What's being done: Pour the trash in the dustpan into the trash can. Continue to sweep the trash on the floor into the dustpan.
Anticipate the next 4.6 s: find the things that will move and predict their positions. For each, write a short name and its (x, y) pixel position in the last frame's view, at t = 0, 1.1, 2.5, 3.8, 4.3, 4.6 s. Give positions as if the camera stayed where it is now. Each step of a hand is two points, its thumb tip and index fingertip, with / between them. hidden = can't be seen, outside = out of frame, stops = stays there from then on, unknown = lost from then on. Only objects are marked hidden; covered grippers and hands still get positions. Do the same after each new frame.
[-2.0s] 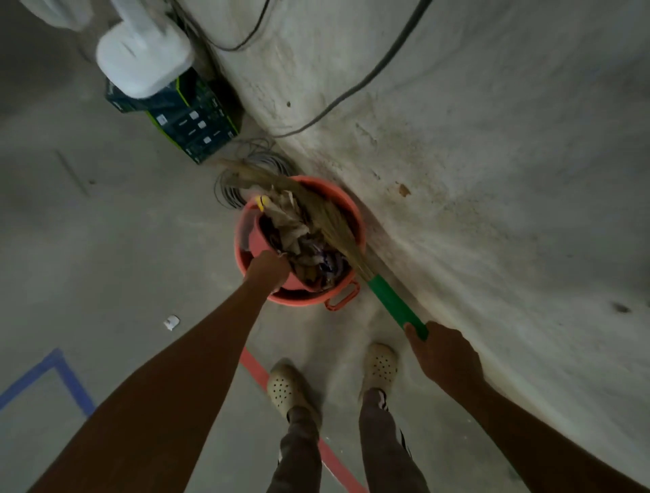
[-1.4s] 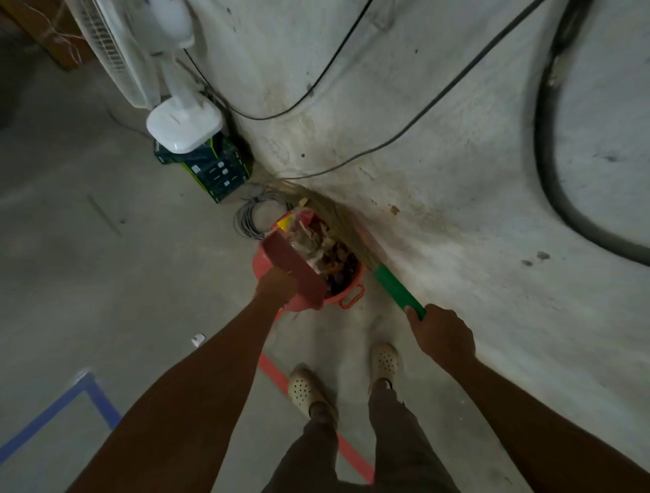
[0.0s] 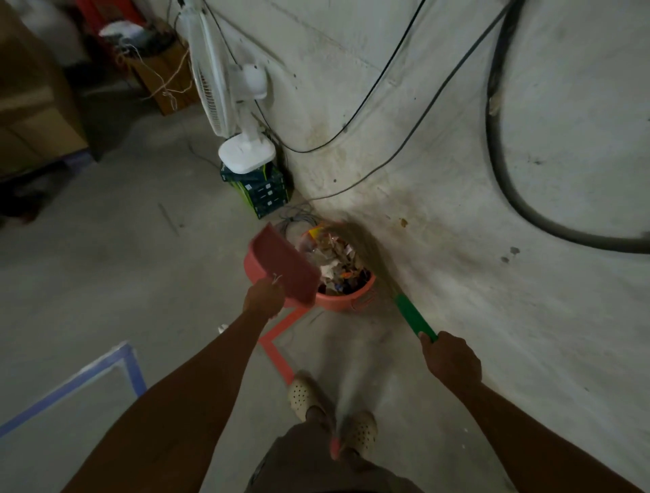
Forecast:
grass broom with green handle: (400, 299) (242, 307) (246, 328) outside outside hidden
red plastic dustpan: (283, 267) (150, 352) (191, 335) outside hidden hidden
small white paper scrap: (222, 328) (222, 328) (195, 339) outside hidden hidden
left hand: (279, 283)/(277, 292) (145, 366)/(145, 391) (190, 348)/(192, 362) outside unknown
right hand: (422, 331)/(436, 353) (255, 315)/(269, 329) (271, 327)/(282, 328) outside outside unknown

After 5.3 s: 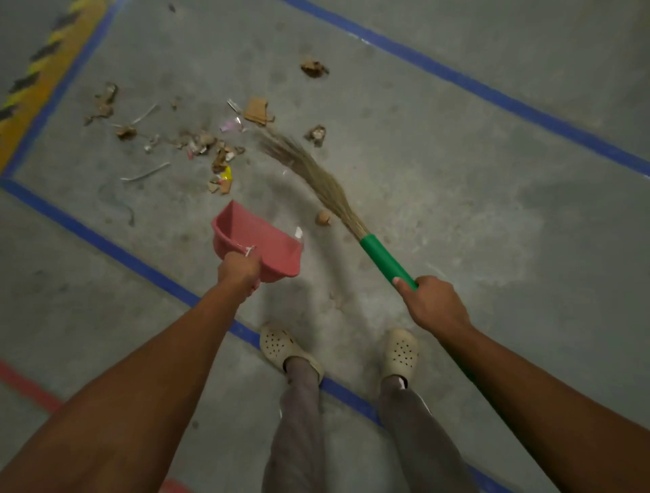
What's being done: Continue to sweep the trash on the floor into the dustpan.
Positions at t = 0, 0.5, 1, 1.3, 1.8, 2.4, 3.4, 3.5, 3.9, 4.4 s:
grass broom with green handle: (374, 250) (400, 331) (422, 273) (422, 310) (429, 231) (326, 201) (357, 90) (352, 92) (329, 98) (259, 152)
red plastic dustpan: (258, 242) (280, 309) (301, 312) (295, 312) (286, 225) (215, 199) (254, 99) (248, 102) (215, 136) (145, 159)
small white paper scrap: (299, 234) (340, 236) (371, 187) (300, 177) stops
pile of cardboard scraps and wrappers: (215, 147) (215, 147) (215, 147) (215, 147) (215, 147) (215, 147) (215, 147) (224, 137) (227, 159) (227, 159)
left hand: (253, 250)/(253, 270) (277, 313)/(277, 331) (300, 327)/(296, 344) (293, 327)/(292, 348) (286, 250)/(288, 275) (215, 222)/(222, 250) (256, 115)/(260, 137) (249, 119)/(253, 141) (217, 153)/(224, 175) (139, 181)/(140, 208)
right hand: (396, 278)/(414, 302) (443, 354)/(467, 367) (440, 289)/(458, 311) (464, 332)/(491, 346) (441, 265)/(446, 292) (340, 234)/(347, 255) (383, 100)/(397, 108) (382, 102)/(395, 109) (338, 107)/(352, 120) (278, 174)/(294, 187)

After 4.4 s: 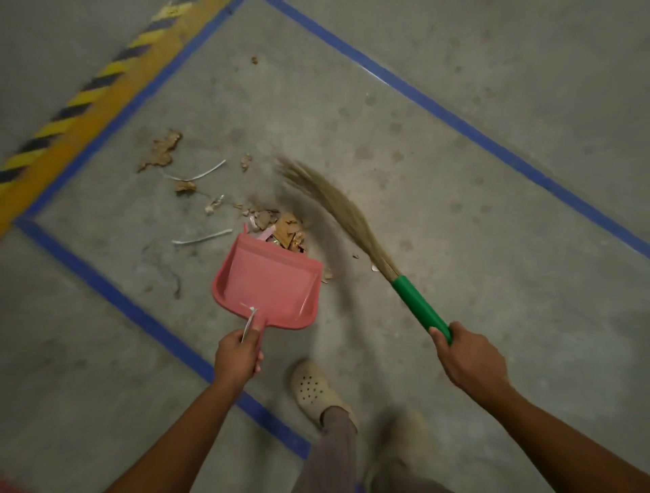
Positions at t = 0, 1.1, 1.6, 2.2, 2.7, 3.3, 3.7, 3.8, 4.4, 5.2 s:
grass broom with green handle: (401, 285) (300, 403) (191, 319) (170, 319) (177, 297) (157, 258) (143, 234) (136, 232) (138, 282) (136, 305)
red plastic dustpan: (268, 283) (164, 299) (99, 249) (120, 229) (98, 178) (80, 136) (123, 153) (127, 154) (122, 182) (142, 219)
small white paper scrap: (375, 267) (375, 267) (292, 196) (287, 183) (287, 183) (287, 183) (235, 134) (218, 121) (191, 117) (191, 117)
pile of cardboard scraps and wrappers: (276, 230) (276, 230) (253, 214) (221, 214) (172, 200) (158, 173) (124, 146) (113, 141) (130, 174) (133, 209)
left hand: (262, 314)/(258, 347) (146, 326)/(131, 348) (73, 268)/(56, 287) (93, 245)/(78, 261) (66, 186)/(48, 198) (47, 113)/(24, 115) (105, 134)/(82, 131) (112, 138)/(90, 137) (93, 176)/(76, 176) (118, 216)/(103, 221)
right hand: (434, 326)/(448, 340) (284, 440)/(278, 460) (164, 355)/(165, 372) (144, 350)/(145, 367) (154, 318)/(152, 336) (125, 279)/(123, 295) (115, 263)/(116, 276) (110, 262)/(113, 275) (97, 320)/(92, 332) (108, 346)/(115, 358)

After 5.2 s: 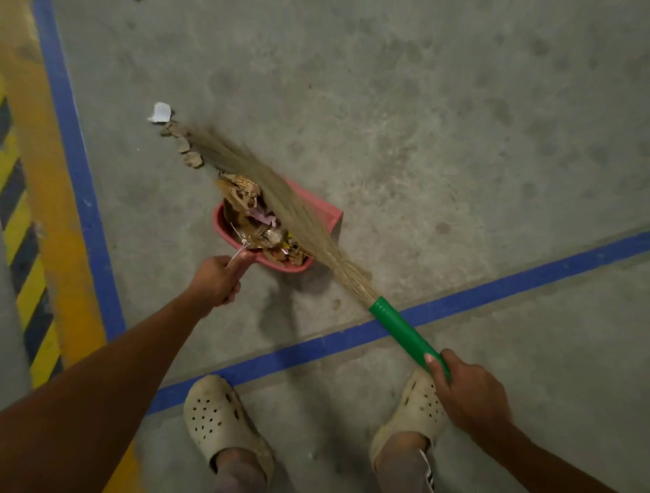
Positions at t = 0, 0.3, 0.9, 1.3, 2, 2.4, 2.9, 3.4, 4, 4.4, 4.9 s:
grass broom with green handle: (379, 306) (381, 268) (271, 188) (291, 203) (282, 285) (320, 261) (281, 210) (220, 199) (221, 229) (218, 124) (202, 30)
red plastic dustpan: (277, 226) (226, 211) (89, 201) (114, 187) (188, 217) (172, 178) (99, 173) (49, 248) (50, 212) (62, 129) (69, 54)
small white paper scrap: (160, 113) (160, 113) (160, 113) (158, 153) (188, 187) (179, 157) (126, 158) (95, 213) (95, 184) (105, 128) (112, 75)
pile of cardboard scraps and wrappers: (259, 222) (221, 202) (82, 200) (118, 176) (165, 212) (158, 175) (85, 177) (23, 251) (33, 207) (52, 131) (63, 55)
left hand: (254, 249)/(241, 277) (209, 251)/(200, 282) (47, 226)/(45, 262) (61, 200)/(38, 225) (146, 234)/(134, 262) (148, 217)/(147, 253) (84, 232)/(89, 275) (28, 282)/(27, 320) (29, 237)/(25, 273) (39, 161)/(33, 196) (47, 78)/(33, 114)
right hand: (429, 355)/(439, 361) (432, 322)/(438, 338) (299, 213)/(317, 235) (329, 219)/(357, 231) (320, 322)/(335, 327) (365, 313)/(384, 309) (332, 257)/(354, 282) (252, 215)/(275, 237) (262, 249)/(293, 262) (249, 144)/(279, 171) (230, 43)/(254, 70)

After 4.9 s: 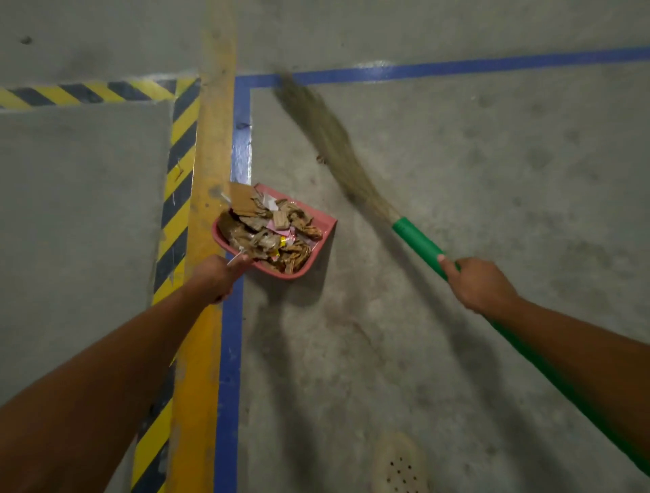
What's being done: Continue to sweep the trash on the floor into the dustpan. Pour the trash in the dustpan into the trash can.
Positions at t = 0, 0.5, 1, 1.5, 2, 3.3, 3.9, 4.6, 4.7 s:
grass broom with green handle: (408, 233) (393, 340) hidden hidden hidden hidden hidden hidden hidden
red plastic dustpan: (274, 232) (268, 251) (279, 391) hidden hidden hidden hidden hidden hidden
small white paper scrap: (269, 202) (271, 211) (324, 156) hidden hidden hidden hidden hidden hidden
pile of cardboard scraps and wrappers: (268, 231) (267, 240) (302, 239) outside hidden hidden hidden hidden hidden
left hand: (250, 253)/(229, 285) (249, 279)/(219, 311) unknown
right hand: (440, 256)/(457, 285) (449, 392)/(466, 431) unknown

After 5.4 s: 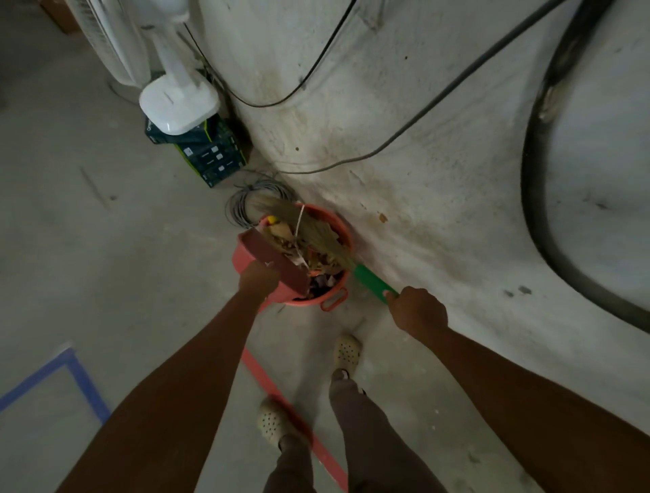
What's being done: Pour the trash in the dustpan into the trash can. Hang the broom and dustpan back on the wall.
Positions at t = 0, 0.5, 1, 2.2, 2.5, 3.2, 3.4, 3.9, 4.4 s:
grass broom with green handle: (362, 272) (346, 314) (342, 387) outside outside hidden hidden hidden hidden
red plastic dustpan: (271, 266) (232, 288) (207, 354) outside outside hidden hidden hidden hidden
left hand: (277, 270)/(273, 272) (230, 293)/(223, 308) (200, 356)/(190, 370) outside outside unknown
right hand: (388, 289)/(406, 311) (375, 345)/(392, 369) (369, 433)/(381, 466) outside outside unknown

